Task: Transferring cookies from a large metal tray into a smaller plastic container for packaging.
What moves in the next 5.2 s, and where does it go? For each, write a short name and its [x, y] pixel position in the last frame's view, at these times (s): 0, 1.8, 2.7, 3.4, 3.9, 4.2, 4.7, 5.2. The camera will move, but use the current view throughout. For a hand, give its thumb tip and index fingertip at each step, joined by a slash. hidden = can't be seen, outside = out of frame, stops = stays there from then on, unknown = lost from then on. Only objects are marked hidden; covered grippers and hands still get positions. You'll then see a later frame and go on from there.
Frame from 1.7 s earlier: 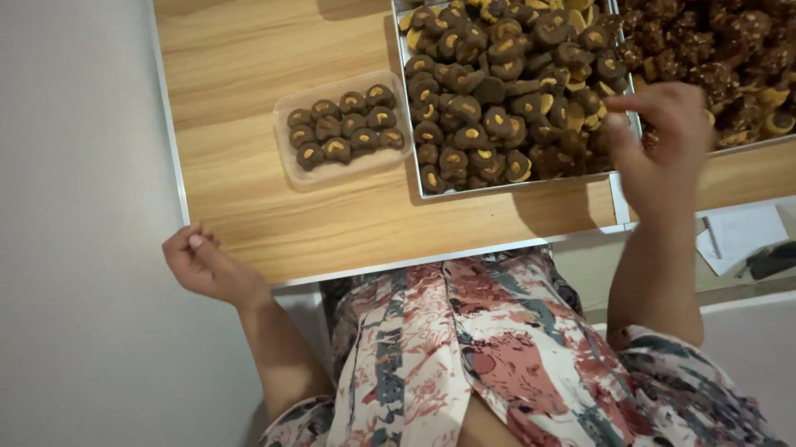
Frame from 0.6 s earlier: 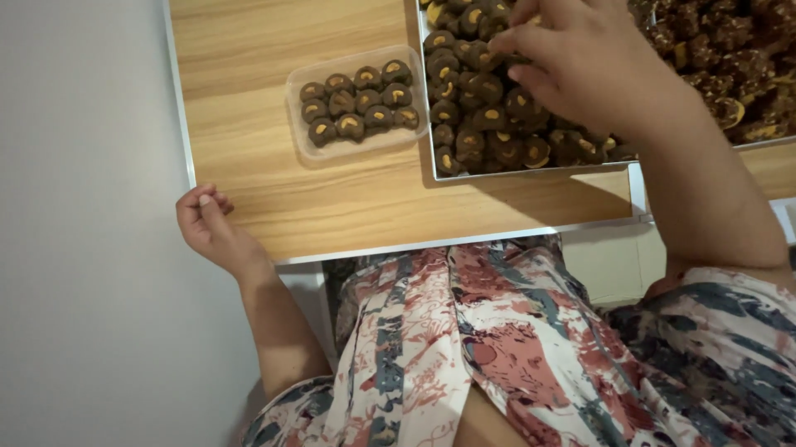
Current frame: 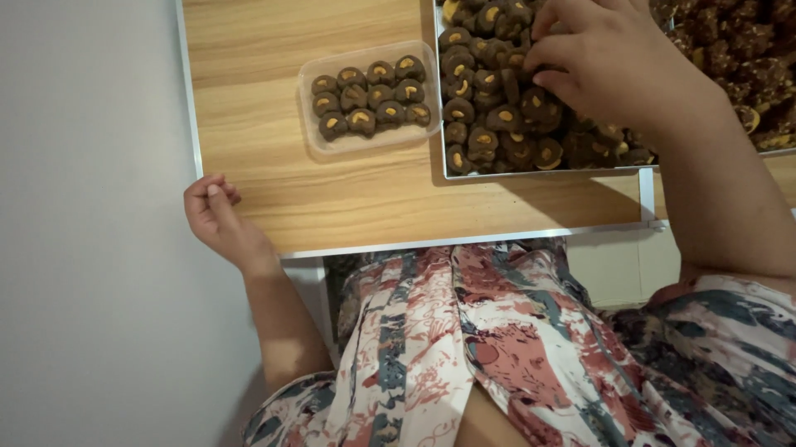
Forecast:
round chocolate cashew cookie: hidden [479, 49] hidden hidden hidden [420, 106] stops
right hand: [542, 78]/[536, 61] [500, 74]/[472, 36] [439, 92]/[426, 96] [421, 121]/[415, 88] [427, 116]/[429, 94] [428, 105]/[441, 78] unknown

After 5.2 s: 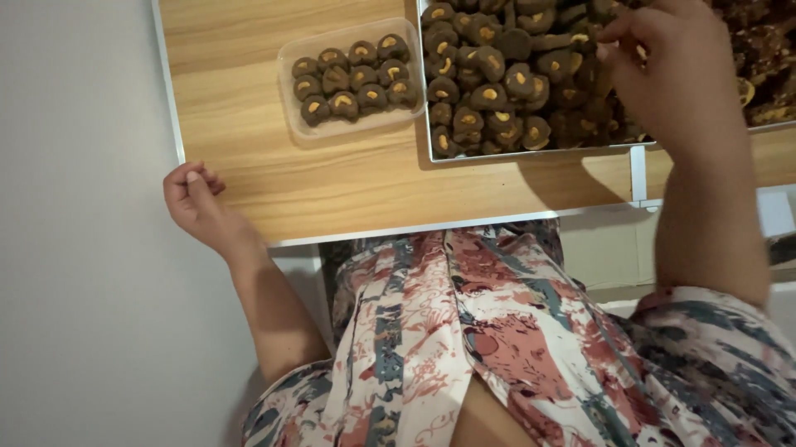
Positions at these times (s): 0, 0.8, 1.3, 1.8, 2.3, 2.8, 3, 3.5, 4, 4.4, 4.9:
left hand: [194, 177]/[201, 169] [195, 176]/[203, 167] [194, 178]/[203, 168] [197, 177]/[205, 169] [198, 176]/[205, 168] [281, 171]/[289, 171] [376, 172]/[378, 159] [443, 172]/[432, 144] [441, 173]/[435, 146] [282, 139]/[285, 136] [288, 87]/[299, 75]
right hand: [607, 46]/[610, 39] [613, 124]/[618, 104] [585, 140]/[585, 126] [599, 133]/[604, 118] [605, 124]/[607, 113] [592, 127]/[602, 100] [588, 129]/[602, 103] [586, 133]/[604, 105] [585, 136]/[609, 118] [592, 133]/[611, 107] [583, 136]/[598, 108]

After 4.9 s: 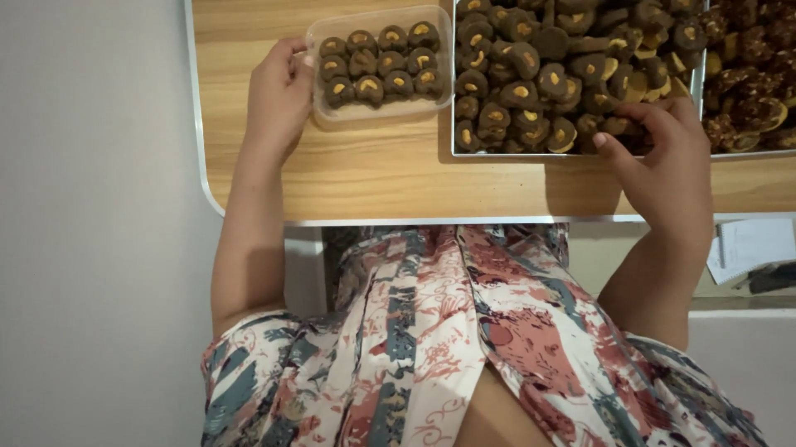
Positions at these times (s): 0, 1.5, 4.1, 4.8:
right hand: [602, 136]/[620, 109] [642, 136]/[655, 122] [698, 60]/[719, 58] [550, 109]/[553, 61]

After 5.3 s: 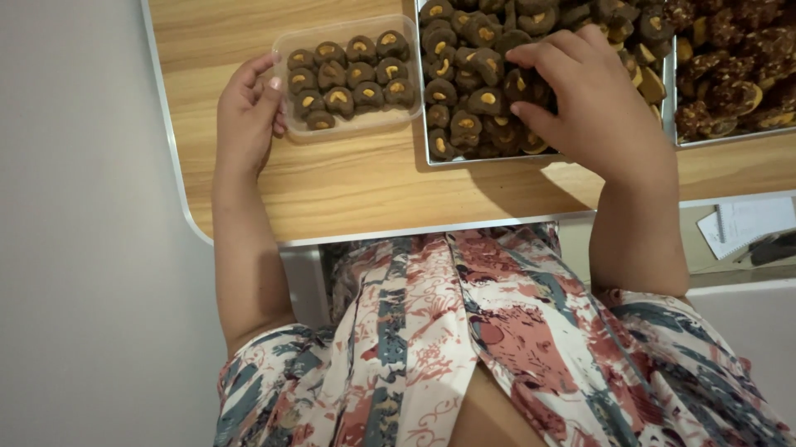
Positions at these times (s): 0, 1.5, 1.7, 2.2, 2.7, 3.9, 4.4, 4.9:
round chocolate cashew cookie: hidden [530, 88] [530, 88] [534, 98] [527, 86] [348, 113] stops
right hand: [520, 106]/[514, 54] [543, 87]/[537, 53] [541, 84]/[532, 55] [535, 109]/[540, 86] [514, 91]/[511, 66] [360, 112]/[351, 104] [360, 111]/[354, 109] [363, 106]/[356, 110]

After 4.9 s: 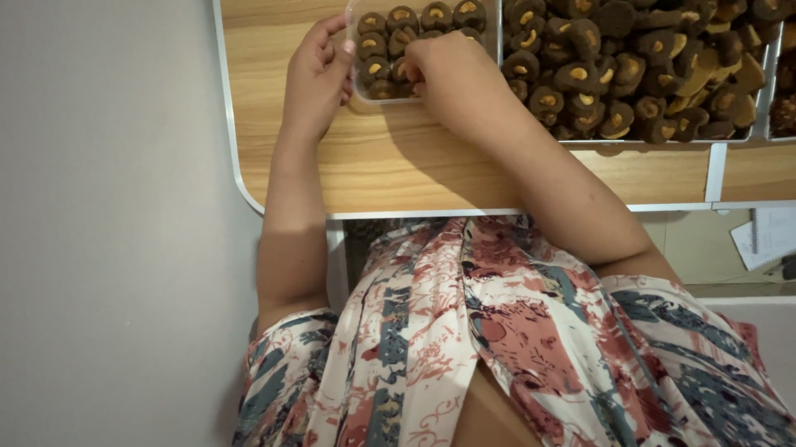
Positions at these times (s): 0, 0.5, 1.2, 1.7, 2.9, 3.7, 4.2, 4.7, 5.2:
round chocolate cashew cookie: [576, 76] [576, 76] [576, 76] [576, 76] [576, 76] [632, 65] [611, 71] stops
right hand: [426, 81]/[419, 84] [434, 60]/[416, 67] outside/[766, 33] [712, 34]/[713, 14] [575, 94]/[606, 61] [632, 79]/[658, 51] [625, 89]/[647, 74] [627, 97]/[656, 74] [620, 103]/[649, 91]

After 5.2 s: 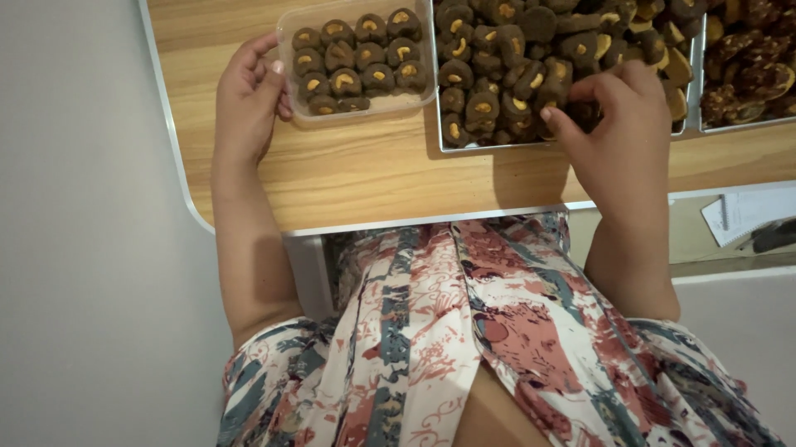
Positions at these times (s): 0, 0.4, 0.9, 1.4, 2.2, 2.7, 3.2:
round chocolate cashew cookie: [575, 114] [573, 109] [408, 80] [386, 95] [381, 98] stops
right hand: [547, 110]/[572, 97] [549, 108]/[566, 93] [408, 89]/[415, 71] [396, 97]/[399, 83] [392, 98]/[397, 86] [410, 77]/[410, 75] [515, 42]/[521, 37]

